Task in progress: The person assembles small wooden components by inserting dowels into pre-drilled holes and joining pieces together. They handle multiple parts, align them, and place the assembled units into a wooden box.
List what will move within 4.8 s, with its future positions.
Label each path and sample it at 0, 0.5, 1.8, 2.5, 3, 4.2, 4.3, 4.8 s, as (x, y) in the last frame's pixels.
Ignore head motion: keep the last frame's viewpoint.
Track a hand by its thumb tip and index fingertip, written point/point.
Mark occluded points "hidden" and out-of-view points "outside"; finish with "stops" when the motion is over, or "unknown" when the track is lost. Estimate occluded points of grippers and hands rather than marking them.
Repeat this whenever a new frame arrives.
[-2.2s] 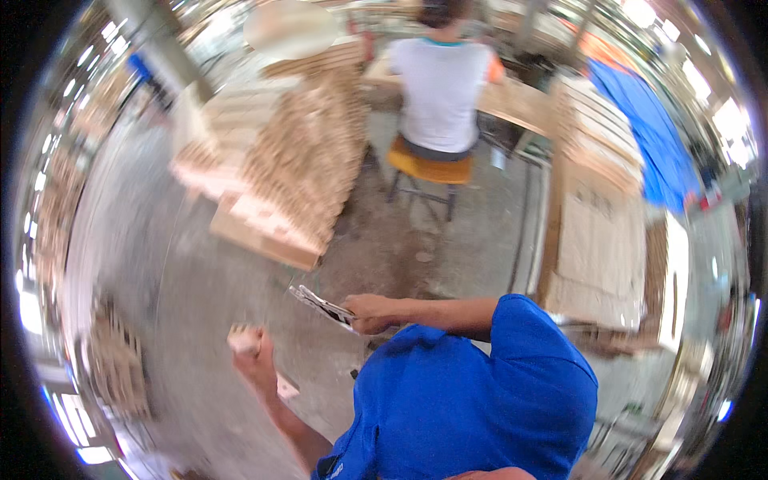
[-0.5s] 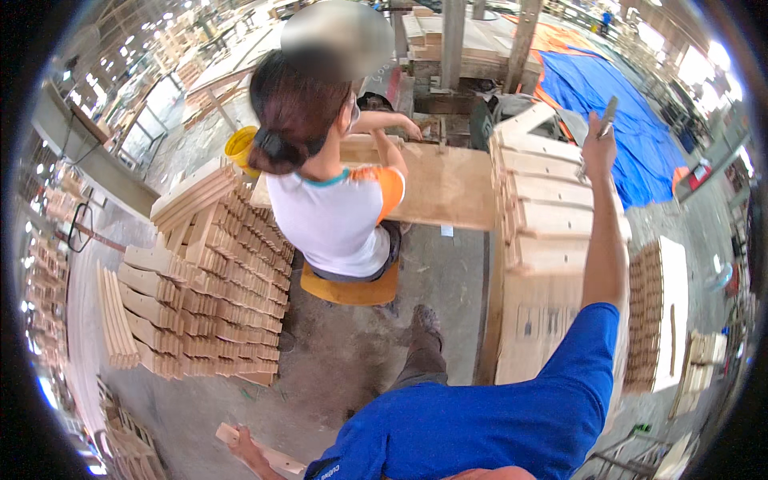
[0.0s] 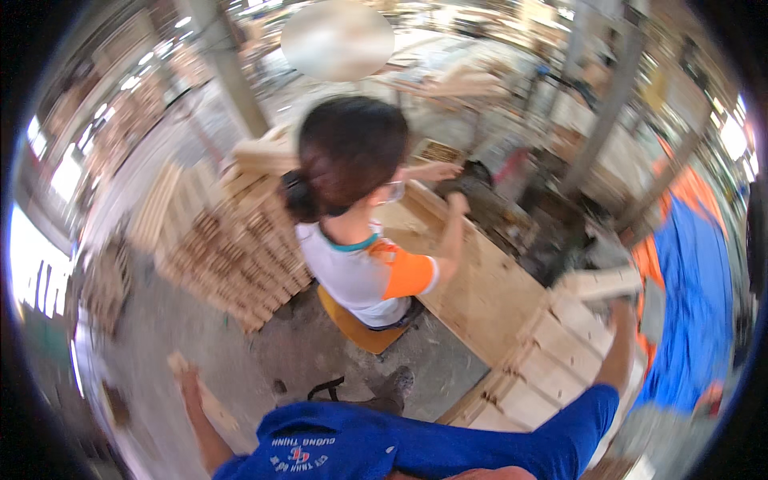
drilled wooden rail: (202, 391) (181, 401) (118, 378) (112, 317) (116, 256) (151, 153) (155, 146) (181, 111)
small wooden dowel: hidden hidden (112, 337) (114, 270) (128, 220) (169, 126) (172, 116) (194, 89)
left hand: (195, 343)/(180, 337) (159, 363)/(157, 361) (120, 375)/(118, 374) (114, 316)/(113, 316) (117, 254)/(117, 256) (153, 151)/(153, 152) (157, 145)/(158, 146) (180, 107)/(180, 108)
right hand: (614, 319)/(618, 308) (595, 279)/(600, 274) (111, 334)/(112, 335) (114, 267)/(115, 267) (128, 218)/(129, 218) (169, 126)/(171, 125) (171, 116)/(173, 116) (193, 88)/(195, 88)

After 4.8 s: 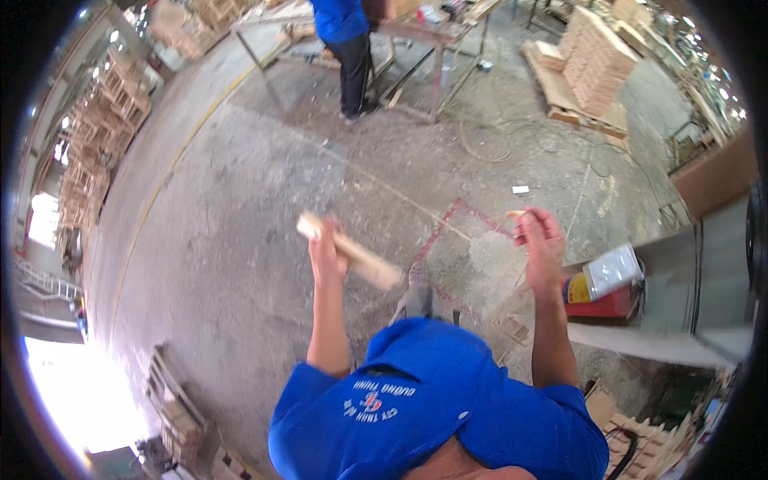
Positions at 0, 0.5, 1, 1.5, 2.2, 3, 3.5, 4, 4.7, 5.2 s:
drilled wooden rail: (350, 251) (407, 110) (462, 69) (491, 13) (478, 6) (465, 3) outside stops
small wooden dowel: (515, 214) (536, 109) (545, 48) (535, 14) outside outside outside hidden hidden hidden
left hand: (329, 220)/(329, 222) (375, 92)/(382, 97) (443, 50)/(442, 55) (484, 4)/(481, 6) (473, 1)/(467, 3) outside/(459, 2) outside stops
right hand: (524, 216)/(521, 209) (545, 109)/(542, 110) (550, 49)/(548, 48) (540, 15)/(538, 16) outside outside outside outside/(439, 2) (436, 11)/(433, 13) (435, 11)/(432, 11)

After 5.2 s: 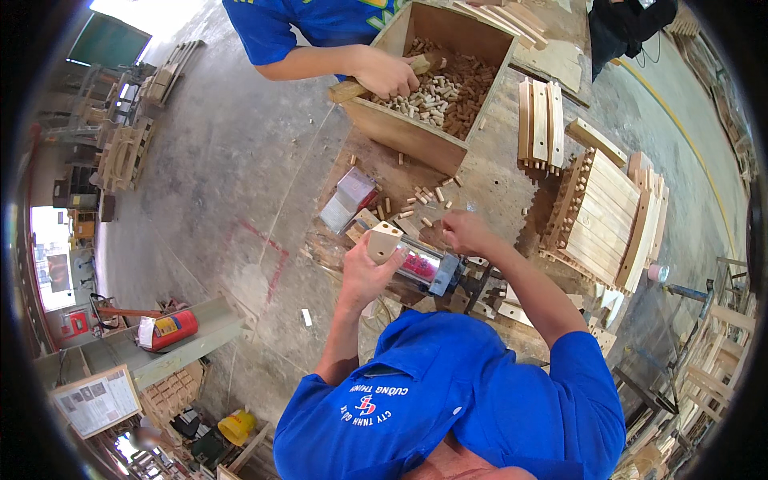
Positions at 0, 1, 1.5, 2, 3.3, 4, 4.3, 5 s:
drilled wooden rail: (382, 247) (423, 285) (431, 298) (432, 310) (388, 273) (397, 275) (395, 276) (389, 269)
small wooden dowel: (439, 228) (444, 274) (457, 291) (461, 300) hidden hidden hidden hidden
left hand: (405, 252)/(391, 237) (439, 297)/(432, 277) (447, 316)/(444, 292) (449, 319)/(446, 302) (404, 279)/(393, 262) (411, 281)/(401, 262) (410, 283)/(399, 264) (403, 274)/(393, 257)
right hand: (445, 234)/(446, 226) (450, 276)/(450, 268) (465, 294)/(467, 286) (464, 300)/(470, 301) (431, 202)/(430, 200) (441, 253)/(439, 246) (426, 230)/(423, 222) (434, 240)/(429, 235)

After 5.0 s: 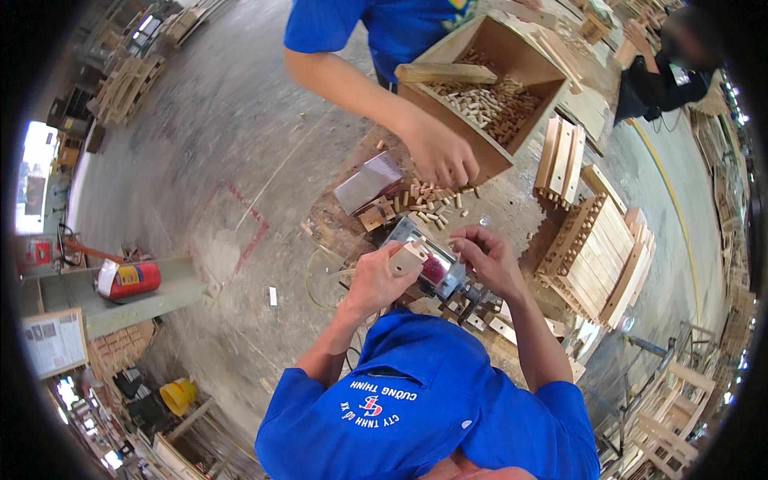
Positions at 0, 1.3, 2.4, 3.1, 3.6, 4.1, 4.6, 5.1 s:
drilled wooden rail: (403, 262) (506, 338) (535, 344) (534, 344) (546, 337) (526, 331) (516, 327) (516, 327)
drilled wooden rail: (530, 321) (530, 321) (526, 316) (536, 332) (542, 331) (533, 324) (522, 320) (522, 320)
left hand: (418, 270)/(410, 251) (514, 357)/(521, 329) (528, 324)/(532, 307) (537, 336)/(538, 326) (543, 344)/(551, 322) (522, 335)/(535, 317) (512, 340)/(533, 316) (478, 320)/(485, 301)
right hand: (456, 243)/(450, 238) (516, 363)/(521, 351) (538, 344)/(528, 344) (531, 345)/(529, 340) (523, 340)/(529, 339) (513, 359)/(515, 346) (530, 361)/(535, 348) (499, 338)/(531, 311)

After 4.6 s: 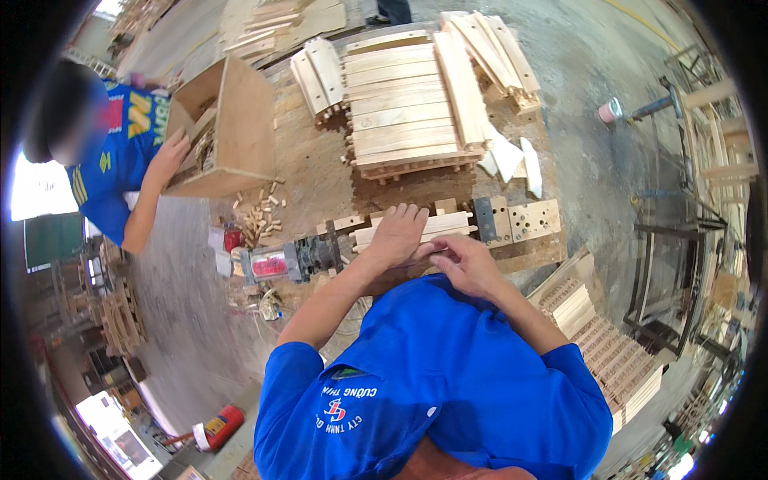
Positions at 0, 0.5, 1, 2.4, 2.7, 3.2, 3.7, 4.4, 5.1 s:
drilled wooden rail: (418, 234) (408, 237) (410, 238) (415, 240) (414, 239) (415, 239) (438, 231) (407, 141) (436, 83)
drilled wooden rail: (414, 224) (409, 226) (412, 226) (415, 228) (412, 228) (412, 228) (434, 219) (393, 114) (422, 81)
left hand: (429, 248)/(425, 210) (347, 269)/(331, 252) (248, 299)/(242, 301) (246, 292)/(247, 296) (246, 287)/(247, 294) (256, 276)/(245, 278) (402, 257)/(398, 217) (409, 140)/(387, 137) (447, 97)/(413, 91)
right hand: (437, 259)/(436, 241) (411, 259)/(405, 212) (419, 248)/(405, 213) (417, 253)/(407, 212) (412, 255)/(405, 213) (418, 239)/(411, 221) (421, 245)/(409, 222) (504, 144)/(507, 120) (466, 97)/(467, 88)

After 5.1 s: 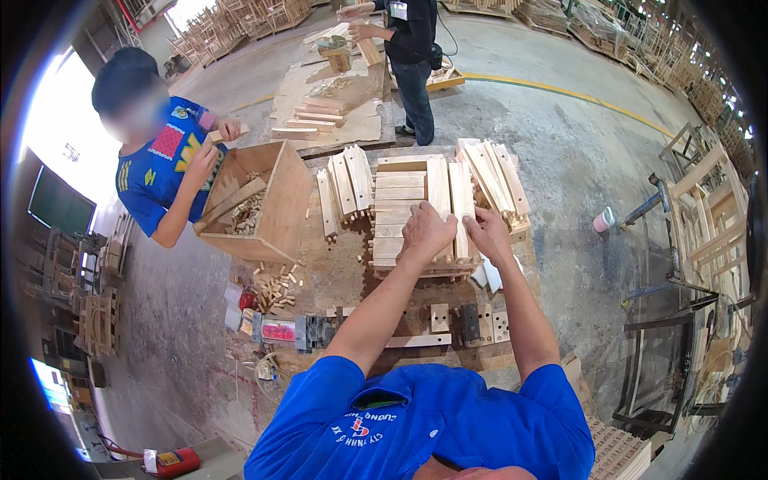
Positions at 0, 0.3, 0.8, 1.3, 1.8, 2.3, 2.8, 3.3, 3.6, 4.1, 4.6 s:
wooden rail with dowels: hidden (344, 180) (344, 180) (340, 177) (335, 188) (355, 253) (382, 274) (381, 284) (363, 292) (315, 311) (302, 293)
wooden rail with dowels: hidden hidden hidden hidden (341, 191) (370, 253) (400, 271) (399, 281) (379, 290) (346, 282) (337, 273)
left hand: (451, 219)/(425, 211) (452, 223)/(430, 215) (343, 197)/(331, 199) (366, 193)/(336, 184) (345, 212)/(332, 211) (362, 281)/(366, 266) (383, 280)/(389, 266) (390, 299)/(386, 276) (372, 305)/(368, 284) (325, 312)/(319, 299) (318, 287)/(310, 277)
right hand: (466, 219)/(468, 212) (464, 218)/(466, 209) (485, 225)/(486, 218) (510, 245)/(511, 238) (521, 248)/(521, 239) (398, 274)/(396, 254) (399, 276)/(397, 257) (398, 296)/(400, 269) (378, 299)/(377, 280) (344, 288)/(344, 272) (335, 285)/(338, 268)

